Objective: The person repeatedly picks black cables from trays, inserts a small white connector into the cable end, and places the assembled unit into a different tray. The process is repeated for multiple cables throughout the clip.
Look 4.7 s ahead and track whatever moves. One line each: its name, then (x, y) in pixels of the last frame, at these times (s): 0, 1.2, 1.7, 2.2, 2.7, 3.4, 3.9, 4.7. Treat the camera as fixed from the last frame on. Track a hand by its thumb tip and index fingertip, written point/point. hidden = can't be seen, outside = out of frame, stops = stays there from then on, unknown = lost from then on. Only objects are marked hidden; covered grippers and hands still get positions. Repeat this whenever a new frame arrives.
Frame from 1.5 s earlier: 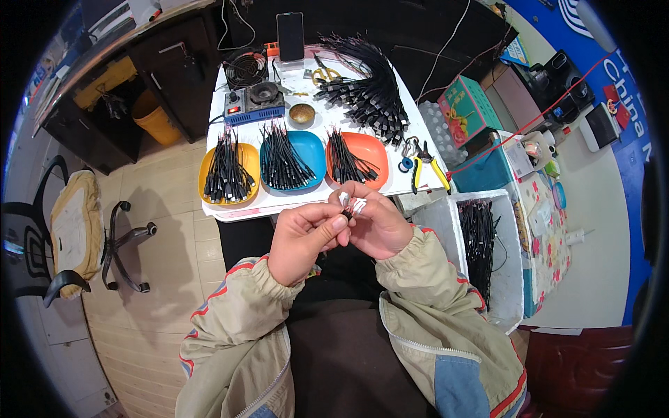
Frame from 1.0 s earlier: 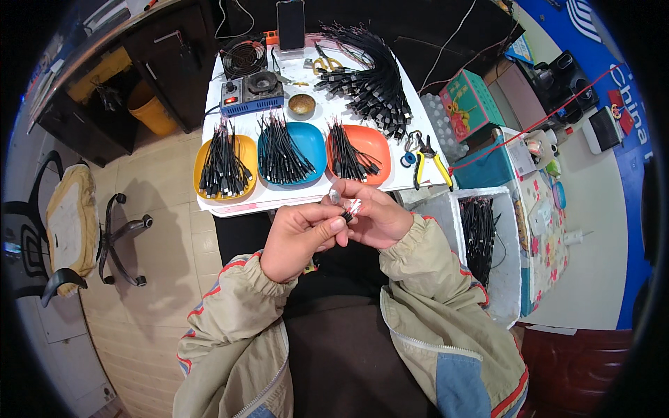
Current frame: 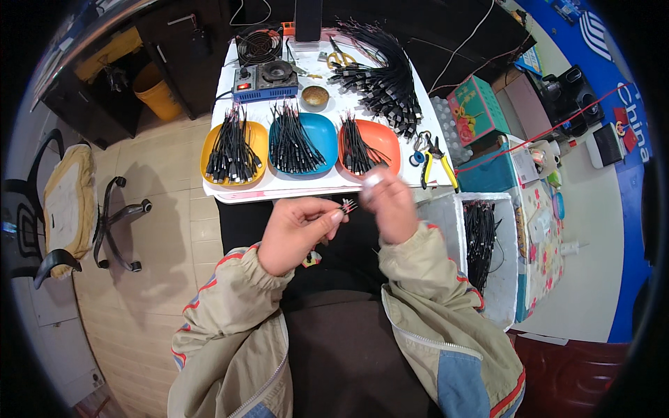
black multi-head cable bundle: (346, 209) (346, 219) (347, 219) (344, 225) (339, 236) (343, 248) (348, 244) (336, 201)
left hand: (338, 215)/(344, 219) (334, 228)/(339, 213) (335, 227)/(336, 214) (338, 231)/(341, 228) (331, 237)/(339, 240) (333, 250)/(341, 245) (327, 248)/(343, 240) (326, 201)/(338, 196)
right hand: (367, 176)/(359, 182) (357, 217)/(350, 220) (355, 225)/(361, 215) (356, 224)/(360, 212) (350, 240)/(348, 225) (361, 248)/(360, 231) (358, 235)/(350, 235) (360, 206)/(361, 187)

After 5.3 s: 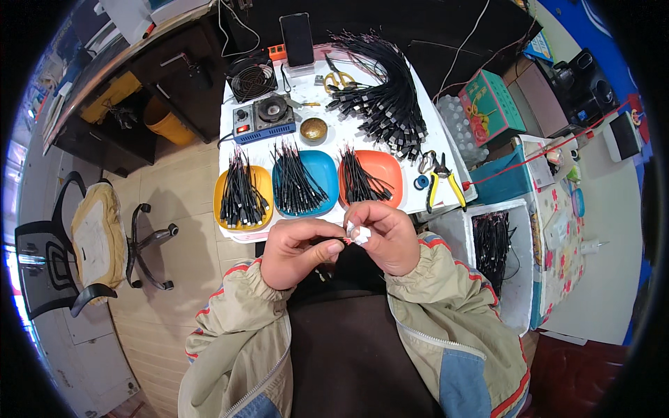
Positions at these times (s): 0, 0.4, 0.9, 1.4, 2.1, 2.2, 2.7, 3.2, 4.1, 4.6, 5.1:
black multi-head cable bundle: (344, 240) (341, 195) (316, 129) (282, 227) (281, 227) (281, 224) (278, 231) (281, 223) (260, 236) (261, 235) (271, 120)
left hand: (336, 245)/(344, 238) (330, 200)/(336, 191) (315, 133)/(314, 127) (306, 139)/(306, 137) (310, 138)/(307, 138) (309, 135)/(306, 135) (312, 138)/(310, 134) (313, 126)/(312, 121) (260, 114)/(261, 111) (263, 113)/(262, 112) (272, 124)/(273, 117)
right hand: (353, 236)/(351, 229) (364, 197)/(356, 193) (356, 202)/(352, 201) (354, 197)/(350, 198) (353, 199)/(349, 200) (352, 202)/(349, 203) (349, 214)/(346, 211) (351, 213)/(347, 210) (348, 215)/(346, 213) (351, 214)/(346, 211) (351, 220)/(346, 220)

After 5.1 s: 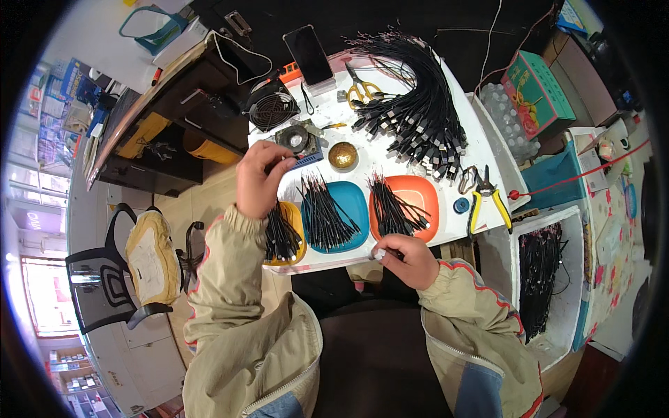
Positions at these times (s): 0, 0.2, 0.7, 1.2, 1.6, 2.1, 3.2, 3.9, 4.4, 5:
black multi-head cable bundle: (287, 160) (327, 255) hidden (553, 252) hidden hidden hidden hidden hidden hidden
bunch of short black cables: hidden hidden hidden hidden hidden hidden (332, 286) (332, 294) (332, 299) (343, 269)
left hand: (289, 164)/(288, 157) (315, 209)/(314, 204) (345, 244)/(351, 219) (307, 252)/(309, 245) (263, 210)/(260, 209) (255, 213)/(255, 212) (316, 257)/(323, 255) (326, 267)/(333, 266) (329, 275)/(338, 276) (344, 262)/(353, 255)
right hand: (381, 256)/(377, 255) (352, 265)/(346, 223) (605, 328)/(611, 303) (550, 266)/(555, 269) (451, 248)/(451, 241) (353, 199)/(356, 194) (336, 271)/(335, 264) (342, 267)/(341, 256) (344, 270)/(342, 260) (387, 214)/(386, 207)

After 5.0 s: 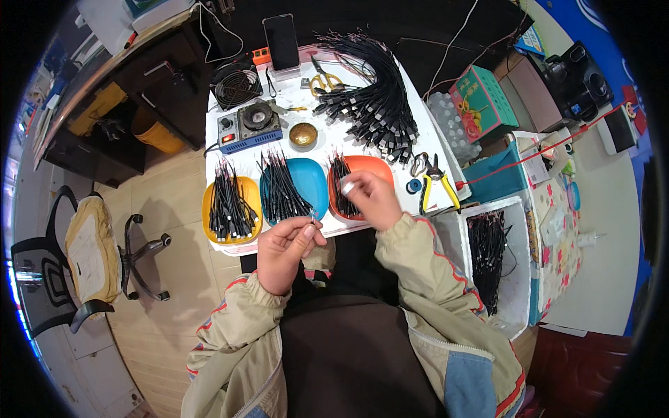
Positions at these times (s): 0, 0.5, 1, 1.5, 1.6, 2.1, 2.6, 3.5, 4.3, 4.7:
bunch of short black cables: (309, 238) (307, 240) (323, 240) (328, 229) (327, 228) (330, 231) (338, 231) (310, 237) (317, 275) (311, 286)
short black cable: hidden (371, 182) (337, 228) (334, 216) (332, 214) (335, 218) hidden hidden hidden hidden
long black USB cable: hidden hidden hidden hidden hidden hidden hidden (405, 97) (311, 217) (325, 241)
left hand: (311, 230)/(319, 224) (308, 219)/(316, 214) (328, 216)/(335, 208) (327, 219)/(333, 213) (324, 218)/(330, 212) (326, 219)/(333, 214) (335, 232)/(345, 229) (313, 223)/(321, 225) (315, 257)/(326, 257) (312, 263)/(322, 269)
right hand: (346, 190)/(344, 184) (373, 165)/(372, 159) (339, 219)/(337, 219) (346, 214)/(346, 206) (346, 211)/(346, 203) (343, 212)/(338, 206) (350, 220)/(342, 215) (401, 96)/(408, 101) (357, 261)/(353, 253) (339, 223)/(333, 214)

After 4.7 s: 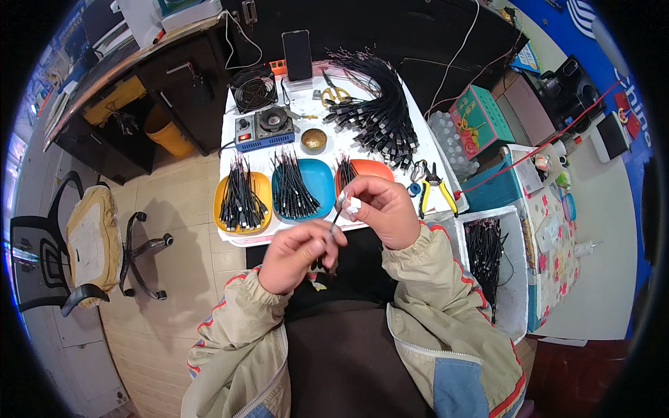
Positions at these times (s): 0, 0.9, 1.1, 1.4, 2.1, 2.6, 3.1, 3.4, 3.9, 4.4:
bunch of short black cables: (319, 263) (334, 218) (336, 219) (333, 218) (345, 231) (346, 231) (338, 241) (334, 250) (333, 264) (338, 256)
left hand: (321, 240)/(330, 248) (331, 222)/(332, 213) (333, 225)/(338, 217) (328, 219)/(339, 220) (339, 235)/(351, 232) (340, 235)/(349, 234) (333, 243)/(342, 245) (328, 255)/(336, 258) (326, 265)/(333, 271) (326, 263)/(327, 256)
right hand: (347, 205)/(342, 198) (346, 212)/(345, 205) (347, 212)/(344, 206) (350, 214)/(348, 207) (352, 218)/(348, 220) (350, 218)/(336, 216) (342, 230)/(345, 239) (348, 227)/(347, 240) (344, 267)/(343, 253) (346, 255)/(343, 254)

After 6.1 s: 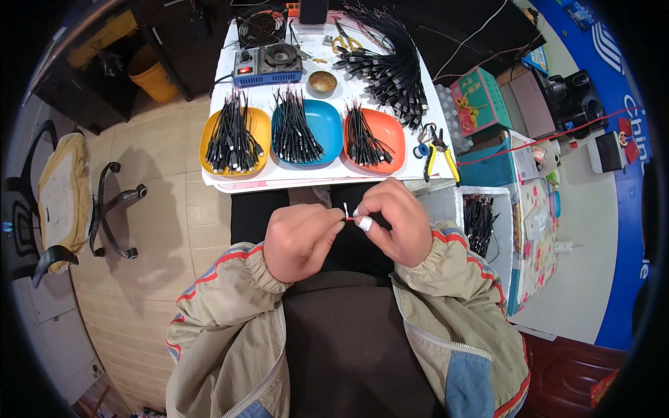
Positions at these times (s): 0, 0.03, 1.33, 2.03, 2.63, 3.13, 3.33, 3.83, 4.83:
bunch of short black cables: (346, 217) (345, 217) (349, 226) (351, 227) (344, 238) (353, 236) (345, 228) (354, 232) (361, 237)
left hand: (339, 226)/(339, 217) (339, 225)/(338, 216) (338, 230)/(343, 225) (326, 236)/(345, 226) (336, 240)/(344, 234) (340, 236)/(344, 231) (338, 229)/(343, 223) (345, 231)/(347, 225) (349, 240)/(357, 231)
right hand: (359, 223)/(362, 209) (358, 224)/(361, 208) (365, 233)/(368, 218) (360, 231)/(361, 224) (355, 241)/(359, 228) (364, 230)/(358, 235) (362, 232)/(358, 221) (365, 227)/(356, 233) (367, 242)/(373, 227)

